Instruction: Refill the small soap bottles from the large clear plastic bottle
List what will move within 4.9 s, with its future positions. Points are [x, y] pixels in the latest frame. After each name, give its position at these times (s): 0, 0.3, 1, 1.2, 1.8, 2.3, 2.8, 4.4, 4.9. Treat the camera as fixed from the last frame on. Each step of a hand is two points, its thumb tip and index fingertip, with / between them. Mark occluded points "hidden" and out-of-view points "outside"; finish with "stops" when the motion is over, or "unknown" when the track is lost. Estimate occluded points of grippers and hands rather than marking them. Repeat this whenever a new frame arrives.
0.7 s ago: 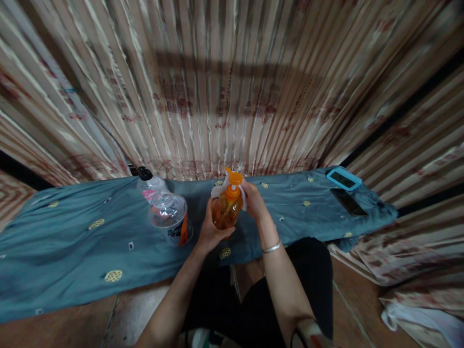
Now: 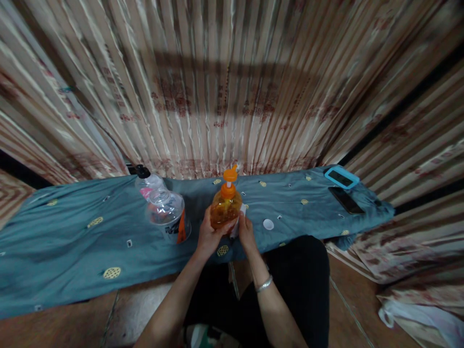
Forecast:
orange pump soap bottle: [226, 203] [224, 204] [221, 192] [235, 183] [253, 170] stops
white tissue: [244, 208] [251, 215] [231, 233] [231, 233] [231, 233] [235, 228] [229, 230] [218, 231] [218, 231]
small clear bottle with pink label: [151, 189] [151, 189] [151, 189] [151, 189] [151, 189] [151, 189] [151, 189] [152, 194] [141, 196]
black bottle cap: [143, 172] [143, 172] [143, 172] [143, 172] [143, 172] [143, 172] [143, 172] [143, 174] [126, 176]
left hand: [231, 222]/[217, 205] [229, 221]/[216, 206] [229, 211]/[214, 195] [242, 202]/[227, 188] [255, 189]/[243, 175] [228, 220]/[224, 202] [216, 228]/[217, 211] [163, 212]/[142, 198] [157, 203]/[146, 201]

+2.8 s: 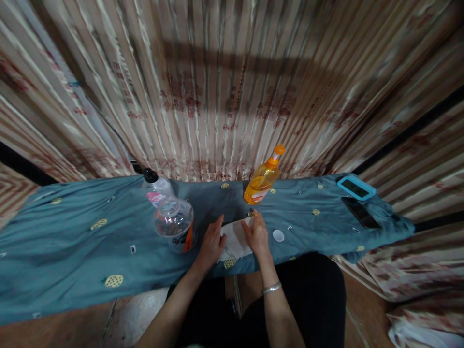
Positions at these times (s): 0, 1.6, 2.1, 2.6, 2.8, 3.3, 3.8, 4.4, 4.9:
white tissue: [236, 239] [228, 246] stops
small clear bottle with pink label: [158, 191] [158, 197] [147, 200] [164, 307] [210, 273] [232, 224] [226, 226] stops
black bottle cap: [150, 176] [150, 177] [132, 179] [134, 310] [210, 257] [247, 213] [231, 211] stops
left hand: [223, 235]/[224, 217] [168, 216]/[147, 200] [163, 207]/[151, 203] [178, 313]/[170, 293] [219, 292]/[213, 260] [236, 235]/[224, 216] [236, 237]/[225, 222] stops
right hand: [243, 219]/[251, 209] [207, 238]/[209, 232] [203, 247]/[206, 233] [202, 261]/[206, 242] [240, 250]/[235, 236] [233, 209]/[238, 204] [222, 213]/[222, 203] [229, 215]/[237, 207] [229, 217]/[234, 205]

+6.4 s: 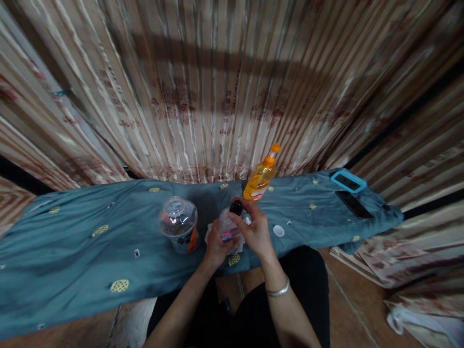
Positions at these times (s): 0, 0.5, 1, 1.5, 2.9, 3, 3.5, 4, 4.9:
black bottle cap: [236, 208] [254, 198] [262, 215] [267, 225] [266, 226] [266, 226] [266, 226] [266, 226] hidden
large clear plastic bottle with orange label: [179, 223] [179, 223] [179, 223] [179, 223] [179, 223] [179, 223] [178, 230] [212, 273] [272, 260]
left hand: [238, 236]/[226, 220] [238, 235]/[226, 220] [238, 235]/[226, 221] [239, 236]/[226, 220] [181, 258]/[161, 240] [189, 249]/[163, 227] [194, 241]/[177, 226] [232, 302]/[224, 263] [235, 233]/[221, 198]
right hand: [228, 214]/[234, 200] [251, 202]/[246, 195] unknown

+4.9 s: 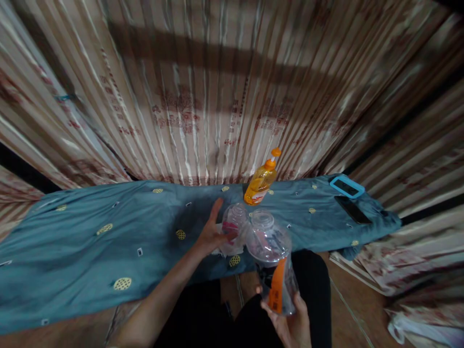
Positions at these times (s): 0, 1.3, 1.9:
large clear plastic bottle with orange label: [273, 261] [282, 266] [287, 271]
left hand: [237, 234]/[223, 200] [247, 232]/[235, 217] [247, 230]/[234, 216]
right hand: [294, 291]/[277, 280] [310, 302]/[300, 287] [318, 318]/[306, 297]

